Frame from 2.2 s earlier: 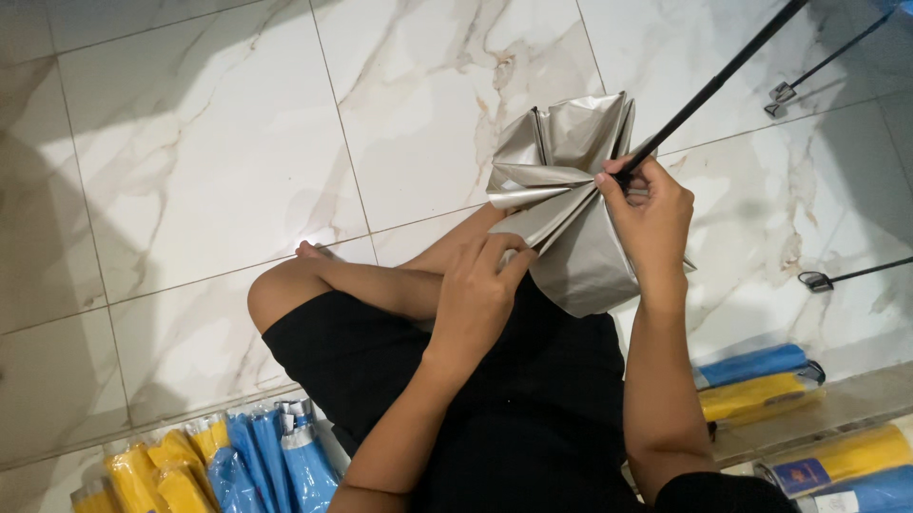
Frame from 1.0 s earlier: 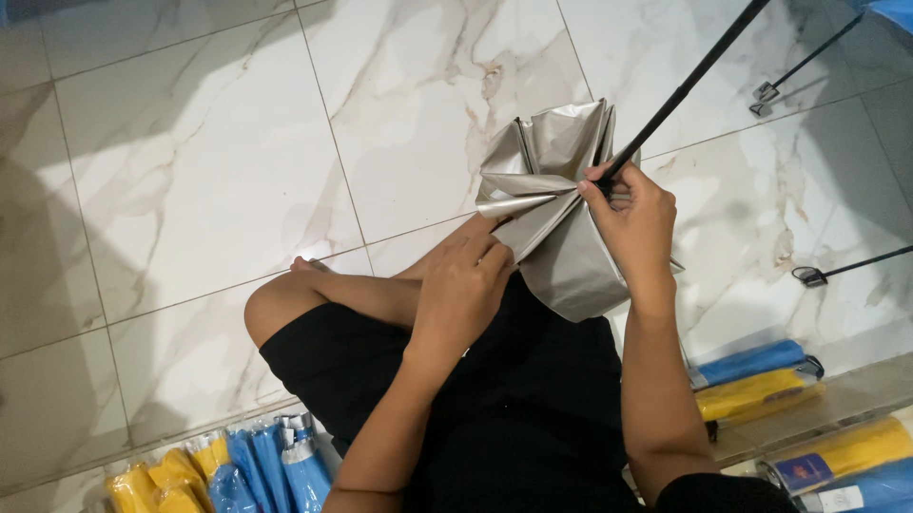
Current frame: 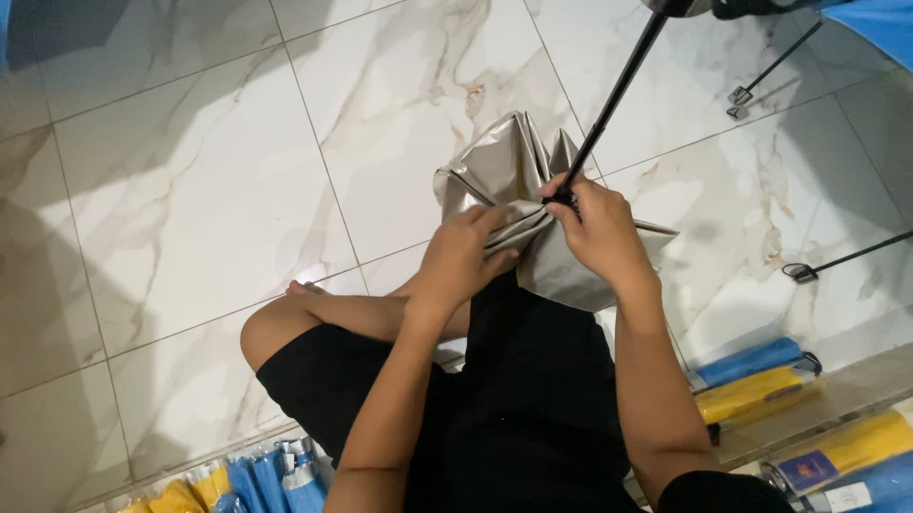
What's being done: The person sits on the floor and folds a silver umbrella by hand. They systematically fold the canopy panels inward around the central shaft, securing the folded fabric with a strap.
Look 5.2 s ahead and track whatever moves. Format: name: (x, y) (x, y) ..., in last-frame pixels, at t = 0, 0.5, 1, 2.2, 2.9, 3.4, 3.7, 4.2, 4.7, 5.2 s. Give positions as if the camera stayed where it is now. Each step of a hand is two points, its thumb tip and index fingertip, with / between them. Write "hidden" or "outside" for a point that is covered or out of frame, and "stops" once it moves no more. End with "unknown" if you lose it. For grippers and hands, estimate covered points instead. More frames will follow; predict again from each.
left hand: (510, 255)/(510, 217) (537, 215)/(545, 184) (546, 206)/(538, 172) (525, 221)/(526, 183) (482, 250)/(480, 225) (446, 242)/(450, 248) (482, 252)/(468, 235) (465, 260)/(460, 253) (483, 262)/(476, 243) (484, 258)/(473, 243)
right hand: (548, 203)/(548, 192) (550, 204)/(546, 192) (541, 206)/(553, 180) (539, 189)/(547, 183) (555, 179)/(562, 176) (568, 171)/(572, 169) (569, 173)/(573, 169) (561, 175)/(565, 170) stops

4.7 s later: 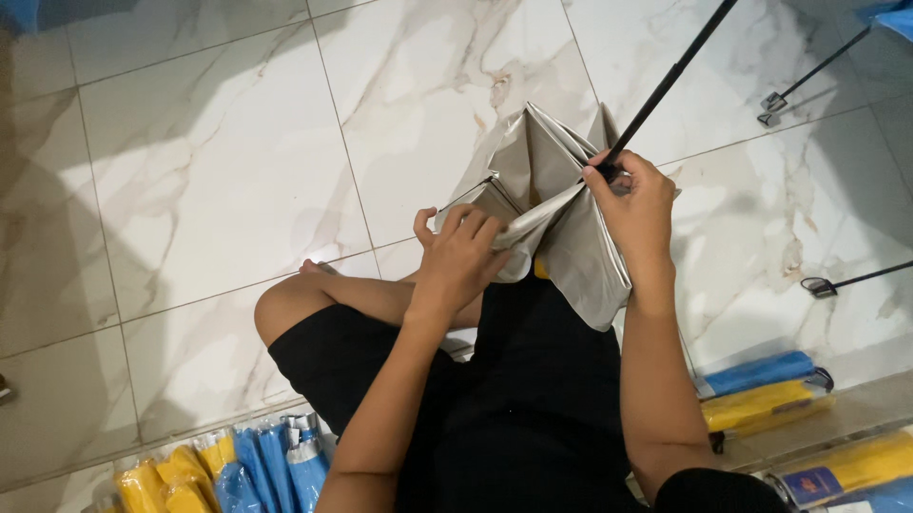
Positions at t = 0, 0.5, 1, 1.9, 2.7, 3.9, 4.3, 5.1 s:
left hand: (505, 253)/(500, 233) (508, 248)/(497, 232) (451, 253)/(456, 271) (426, 250)/(436, 257) (517, 245)/(503, 216) (557, 215)/(562, 178) (525, 261)/(536, 214) (531, 281)/(539, 271)
right hand: (587, 171)/(592, 166) (589, 171)/(594, 166) (592, 170)/(594, 165) (598, 166)/(601, 162) (591, 176)/(597, 168) (562, 199)/(576, 179) (583, 185)/(592, 183) (582, 182)/(590, 178)

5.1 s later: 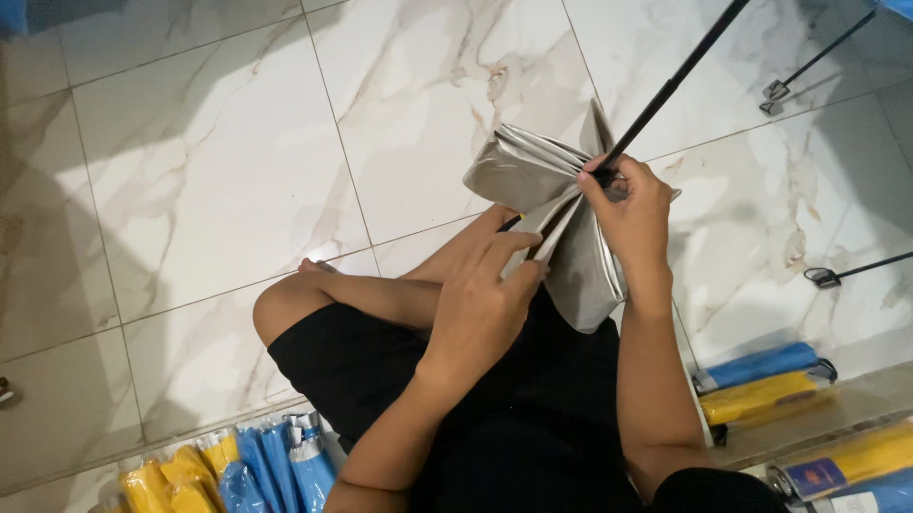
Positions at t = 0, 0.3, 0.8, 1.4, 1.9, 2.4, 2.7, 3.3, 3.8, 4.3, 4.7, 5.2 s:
left hand: (528, 278)/(535, 268) (505, 289)/(505, 275) (462, 294)/(466, 289) (468, 199)/(483, 172) (473, 164)/(477, 156) (466, 183)/(472, 175) (473, 189)/(476, 180) (467, 200)/(471, 195) (503, 215)/(503, 189) (466, 205)/(476, 196) (491, 212)/(490, 197) (500, 214)/(512, 202)
right hand: (579, 176)/(587, 172) (588, 165)/(595, 161) (582, 175)/(590, 168) (562, 186)/(570, 181) stops

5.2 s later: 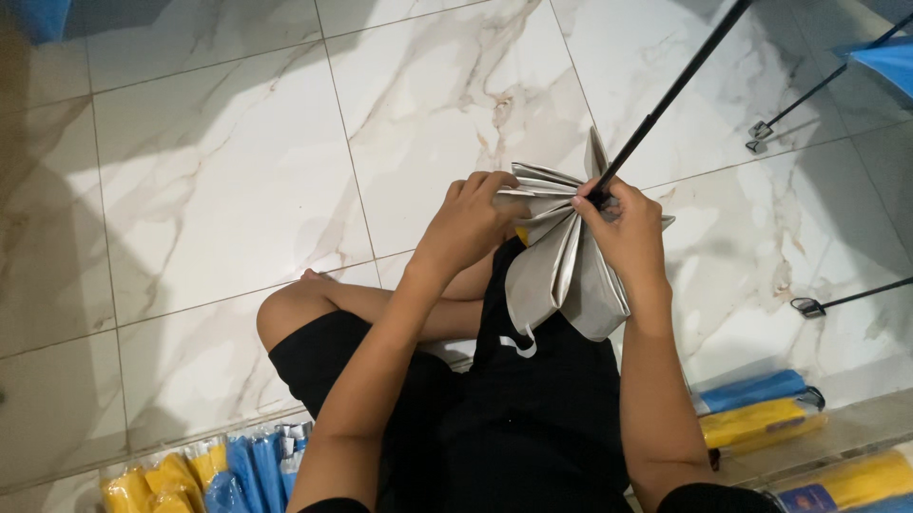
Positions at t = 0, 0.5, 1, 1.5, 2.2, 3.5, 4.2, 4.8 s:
left hand: (507, 228)/(519, 217) (492, 219)/(516, 205) (517, 227)/(542, 212) (478, 224)/(485, 216) (472, 221)/(477, 214) (494, 225)/(501, 201) (481, 211)/(483, 204) (511, 247)/(516, 174)

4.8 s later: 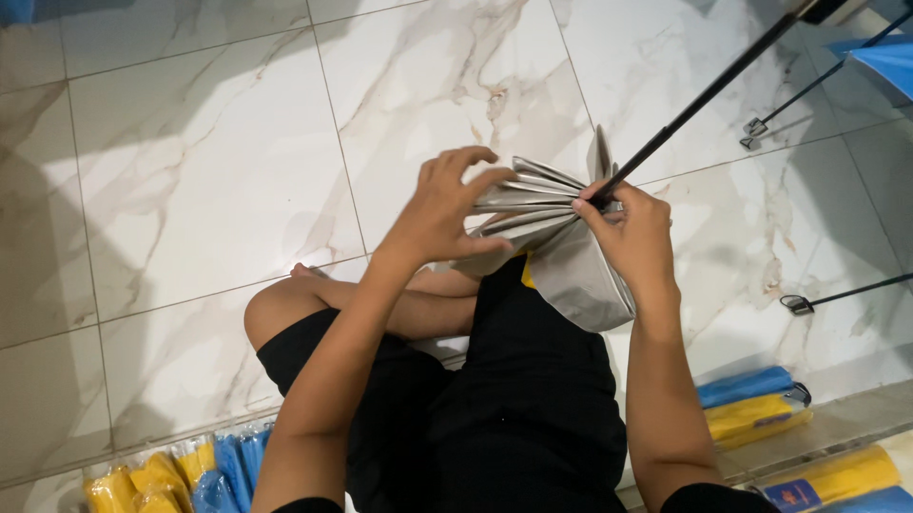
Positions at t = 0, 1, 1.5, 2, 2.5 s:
silver folding umbrella: (568, 215) (486, 176) (442, 222) (424, 251) (418, 272)
left hand: (507, 248)/(513, 173) (455, 182)/(478, 180) (406, 200)/(424, 193) (368, 227)/(373, 220) (356, 240)/(355, 241)
right hand: (573, 201)/(579, 199) (494, 219)/(502, 230) (483, 311)/(475, 320) (477, 344)/(467, 342) (478, 360)/(477, 363)

